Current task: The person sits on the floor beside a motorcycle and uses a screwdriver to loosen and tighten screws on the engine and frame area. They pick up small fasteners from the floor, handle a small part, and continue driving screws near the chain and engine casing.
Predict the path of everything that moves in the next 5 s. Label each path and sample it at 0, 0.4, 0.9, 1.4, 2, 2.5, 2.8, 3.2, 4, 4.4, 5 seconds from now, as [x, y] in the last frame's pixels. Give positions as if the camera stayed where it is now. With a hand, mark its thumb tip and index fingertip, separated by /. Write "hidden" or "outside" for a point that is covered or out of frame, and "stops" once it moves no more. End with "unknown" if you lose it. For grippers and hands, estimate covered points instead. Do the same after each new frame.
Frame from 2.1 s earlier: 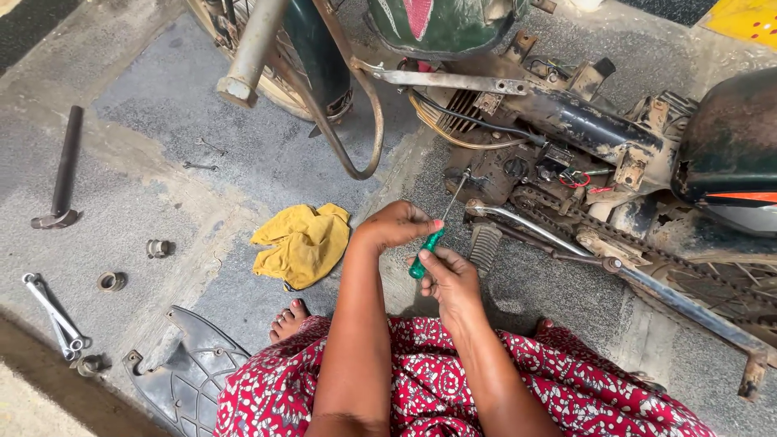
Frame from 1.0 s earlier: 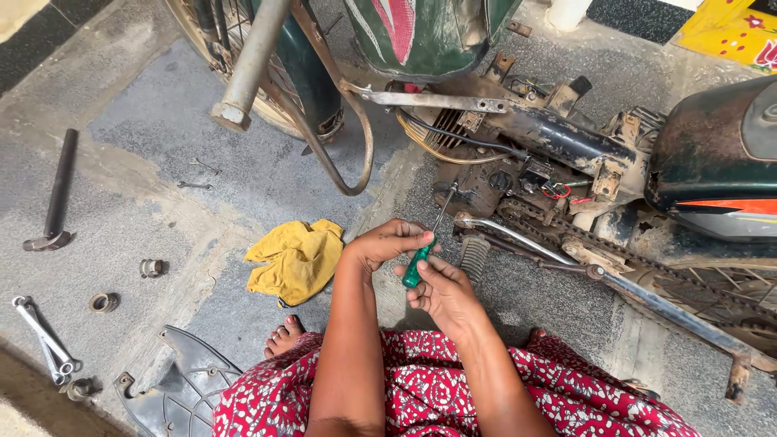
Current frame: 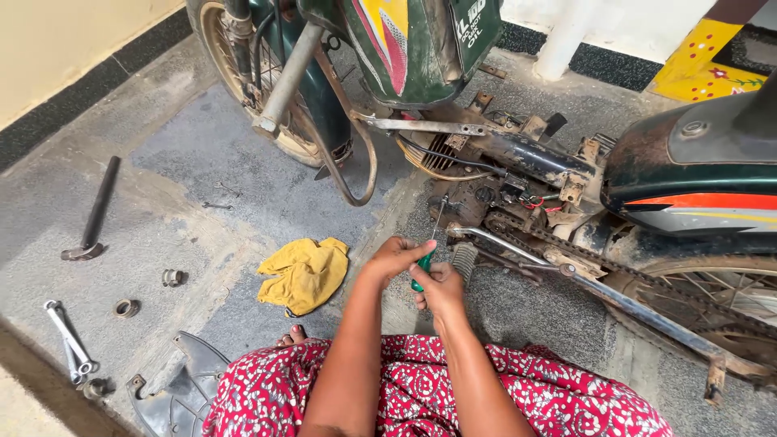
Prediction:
green-handled screwdriver: [430, 246] [429, 239] [434, 244] [488, 217] [513, 218] [517, 219] [519, 220] [513, 218] [436, 220] [408, 237] [403, 239]
left hand: [433, 247]/[423, 263] [427, 235]/[428, 251] [436, 244]/[427, 260] [429, 215]/[421, 223] [447, 198]/[440, 195] [444, 203]/[434, 202] [444, 202]/[433, 204] [449, 200]/[437, 201] [405, 200]/[431, 210] [409, 229]/[419, 238] [409, 231]/[417, 243]
right hand: [412, 266]/[420, 272] [421, 257]/[419, 261] [421, 268]/[426, 266] [474, 253]/[479, 248] [498, 247]/[504, 243] [503, 248]/[509, 242] [505, 250]/[512, 244] [499, 248]/[505, 242] [438, 248]/[451, 240] [466, 207]/[466, 197] [454, 210]/[462, 202]

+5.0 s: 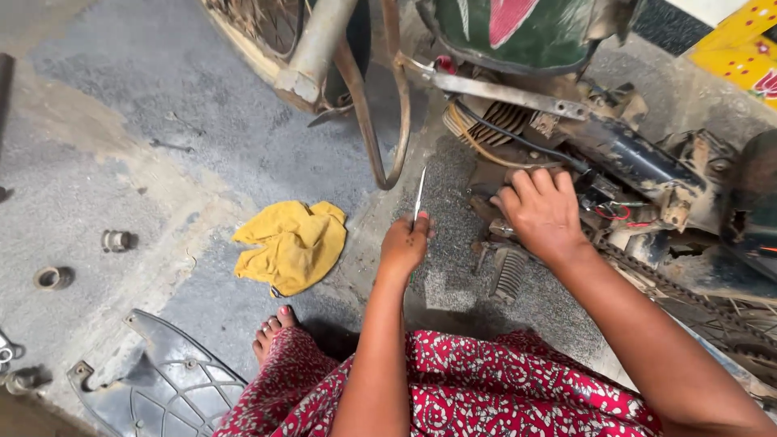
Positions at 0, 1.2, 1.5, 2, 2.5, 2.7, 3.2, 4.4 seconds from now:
green-handled screwdriver: [414, 221] [436, 228] stops
left hand: [424, 214]/[429, 226] [450, 218]/[446, 234] stops
right hand: [495, 206]/[508, 198] [488, 206]/[501, 196] [489, 203]/[497, 198] [494, 215]/[489, 202] [489, 214]/[483, 204] [487, 211]/[494, 197] [487, 212]/[492, 196] [478, 214]/[479, 196]

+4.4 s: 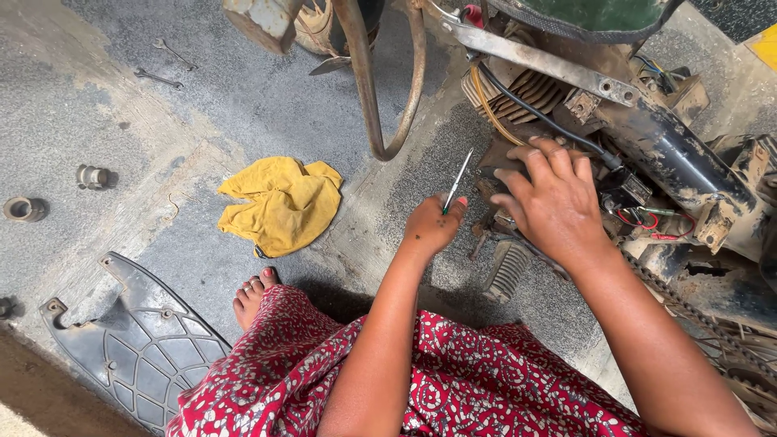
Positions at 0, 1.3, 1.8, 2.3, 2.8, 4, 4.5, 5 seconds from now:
right hand: [500, 198]/[504, 178] [513, 196]/[508, 180] stops

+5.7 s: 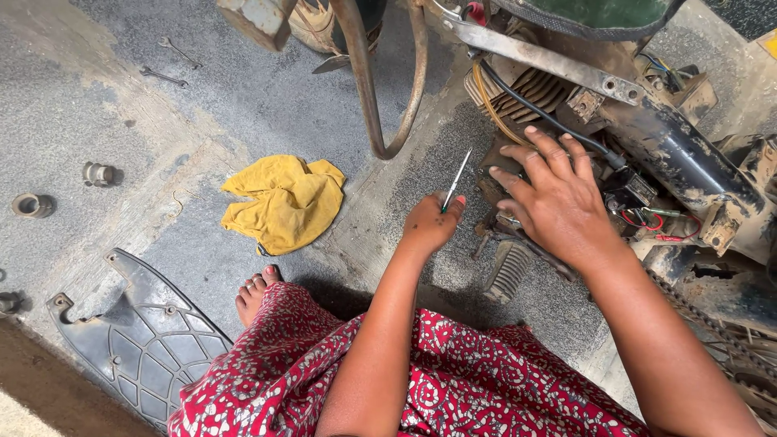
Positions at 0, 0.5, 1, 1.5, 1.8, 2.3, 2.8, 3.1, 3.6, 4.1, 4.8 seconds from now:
green-handled screwdriver: [446, 205] [445, 204] [443, 205] [434, 201] [425, 200] [418, 198] [412, 199] [374, 203] [375, 198] [375, 204] [413, 226]
long thin dark bolt: hidden hidden hidden hidden hidden [462, 254] [442, 255] [421, 251] [401, 247] [390, 245] hidden
left hand: [464, 199]/[456, 217] [464, 198]/[456, 214] [462, 198]/[456, 215] [452, 193]/[449, 206] [443, 190]/[443, 204] [421, 189]/[427, 201] [420, 191]/[427, 203] [380, 192]/[376, 198] [379, 190]/[376, 198] [381, 196]/[381, 206] [418, 213]/[422, 217]
right hand: [505, 205]/[495, 175] [506, 215]/[499, 174] [505, 213]/[500, 199] [498, 238]/[488, 231] [486, 262]/[479, 257] [484, 271]/[490, 275] [470, 273]/[476, 273] [434, 297]/[433, 298] [396, 280]/[393, 274] [399, 268]/[393, 263] [390, 259]/[391, 259]

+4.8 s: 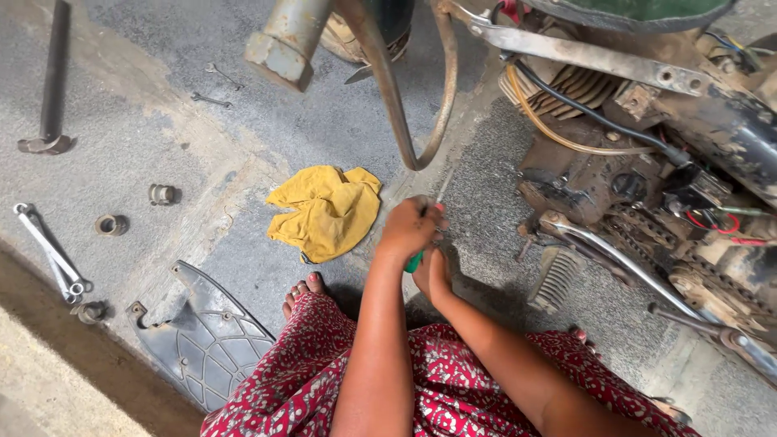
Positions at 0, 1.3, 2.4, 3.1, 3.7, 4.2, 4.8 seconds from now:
green-handled screwdriver: [430, 221] [470, 229] [484, 233] [497, 228] [489, 227] [494, 231] [485, 229]
left hand: [434, 208]/[438, 212] [484, 217]/[484, 221] [494, 216]/[498, 221] [507, 212]/[512, 216] [500, 206]/[507, 212] [514, 222]/[497, 219] [497, 210]/[497, 217]
right hand: [412, 256]/[413, 256] [447, 253]/[436, 252] [475, 263]/[463, 270] [472, 261]/[473, 263] [481, 268]/[467, 270] [470, 264]/[485, 268] [465, 268]/[465, 265]

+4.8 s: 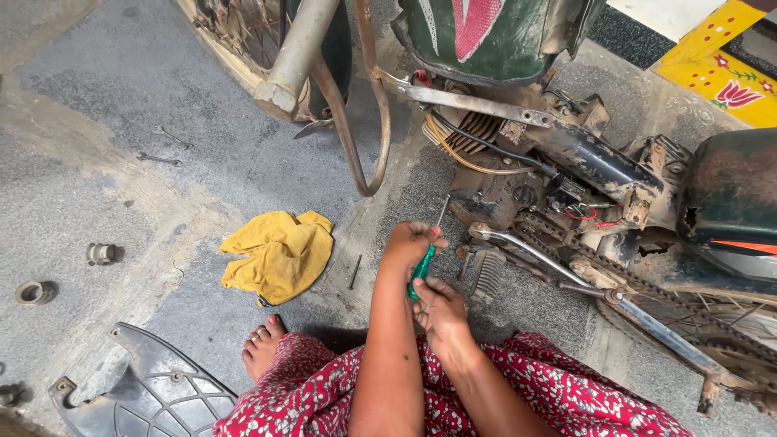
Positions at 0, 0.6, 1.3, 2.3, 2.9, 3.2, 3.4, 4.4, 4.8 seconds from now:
green-handled screwdriver: [430, 246] [432, 251] [429, 253] [432, 257] [430, 261] [429, 260] [428, 262] [423, 245] [423, 224]
left hand: [438, 229]/[439, 236] [439, 237]/[438, 242] [439, 235]/[435, 243] [437, 232]/[442, 241] [448, 241]/[432, 245] [441, 233]/[439, 244] [442, 232]/[439, 244] [436, 237]/[418, 237] [424, 235]/[412, 241]
right hand: [416, 283]/[416, 280] [432, 283]/[419, 286] [432, 282]/[417, 280] [433, 293]/[411, 289] [420, 294]/[422, 289] [430, 292]/[413, 289] [416, 290]/[414, 285] [404, 269]/[408, 269] [412, 262]/[412, 249]

